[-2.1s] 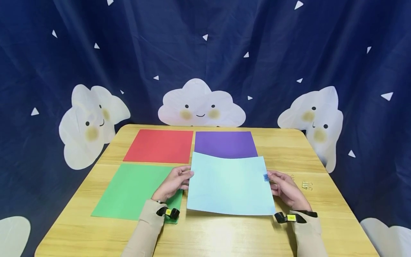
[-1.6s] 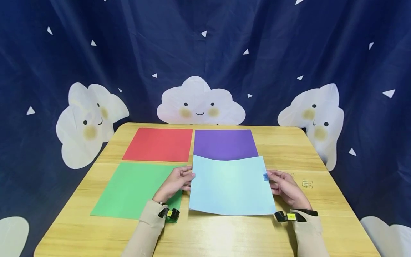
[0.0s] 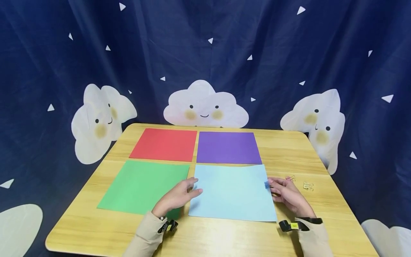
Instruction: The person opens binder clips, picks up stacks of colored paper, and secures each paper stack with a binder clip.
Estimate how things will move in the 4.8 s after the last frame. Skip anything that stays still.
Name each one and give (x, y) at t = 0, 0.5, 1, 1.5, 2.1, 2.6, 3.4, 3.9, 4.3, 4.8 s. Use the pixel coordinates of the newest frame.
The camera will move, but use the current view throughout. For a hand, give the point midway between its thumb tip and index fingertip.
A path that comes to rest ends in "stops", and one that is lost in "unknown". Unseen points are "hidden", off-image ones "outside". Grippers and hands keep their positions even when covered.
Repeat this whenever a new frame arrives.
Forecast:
left hand: (199, 185) (200, 189) (198, 193) (158, 162) (127, 146) (128, 148) (139, 156) (139, 156) (138, 155) (132, 154)
right hand: (268, 181) (275, 177) (297, 173) (315, 165) (310, 181) (298, 179) (295, 180) stops

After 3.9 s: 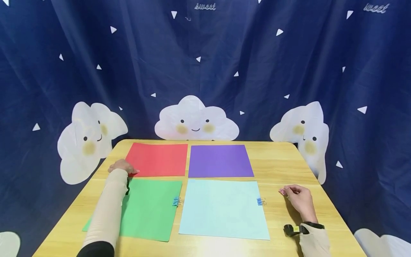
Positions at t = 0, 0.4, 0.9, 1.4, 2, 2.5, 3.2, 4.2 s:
left hand: (129, 171) (127, 170) (122, 169) (125, 170) (123, 167) (123, 163) (124, 165) (122, 169)

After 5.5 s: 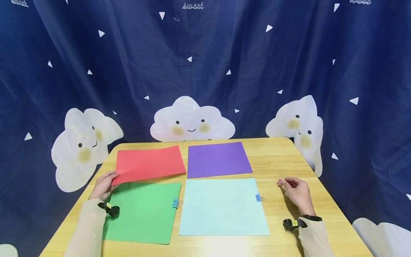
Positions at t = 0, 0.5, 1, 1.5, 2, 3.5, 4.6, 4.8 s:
red paper stack: (149, 164) (148, 163) (144, 162) (146, 162) (152, 154) (195, 167) (203, 173) (202, 171)
pink binder clip: (281, 183) (279, 182) (279, 182) (278, 182) (278, 182) (276, 182) (274, 176) (271, 176)
left hand: (117, 172) (115, 170) (111, 171) (112, 171) (116, 166) (156, 175) (163, 178) (163, 178)
right hand: (283, 181) (283, 180) (282, 181) (282, 181) (281, 181) (280, 182) (275, 176) (273, 177)

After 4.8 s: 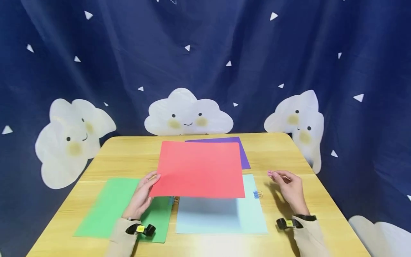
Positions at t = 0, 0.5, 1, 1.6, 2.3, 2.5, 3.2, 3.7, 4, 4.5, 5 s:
red paper stack: (200, 168) (201, 170) (207, 179) stops
pink binder clip: (270, 173) (265, 175) (260, 176) (254, 178) (254, 178) (253, 178) (251, 175) (249, 173) (249, 173) (250, 171) (247, 173)
left hand: (159, 175) (160, 177) (166, 181) (168, 180) (169, 181) stops
right hand: (273, 174) (267, 176) (262, 179) (258, 179) (257, 178) (256, 178) (254, 176) (247, 186) (245, 188) (244, 186) (241, 188)

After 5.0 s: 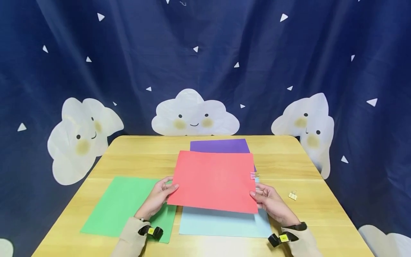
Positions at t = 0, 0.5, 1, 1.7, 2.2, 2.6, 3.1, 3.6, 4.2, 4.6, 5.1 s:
red paper stack: (215, 181) (209, 175) (183, 149) (160, 144) (152, 151) (150, 158) stops
pink binder clip: (253, 176) (247, 169) (220, 141) (195, 141) (187, 147) (182, 152) stops
left hand: (176, 183) (170, 176) (145, 153) (124, 150) (118, 156) (116, 158) (117, 155) (119, 157) (127, 153) (147, 150) (171, 155)
right hand: (247, 191) (243, 183) (217, 153) (190, 149) (179, 156) (173, 161) (169, 161) (169, 159) (205, 153) (241, 163) (278, 173)

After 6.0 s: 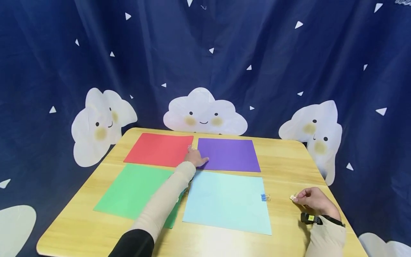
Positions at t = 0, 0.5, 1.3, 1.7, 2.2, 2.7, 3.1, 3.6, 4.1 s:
yellow binder clip: (293, 198) (292, 197) (294, 195) (295, 189) (295, 184) (289, 181) (292, 180) (290, 180) (288, 177)
left hand: (202, 160) (205, 161) (201, 159) (197, 156) (200, 153) (199, 154) (198, 153) (197, 154) (193, 159)
right hand: (297, 202) (293, 198) (295, 194) (299, 191) (296, 184) (291, 181) (294, 182) (292, 182) (288, 179)

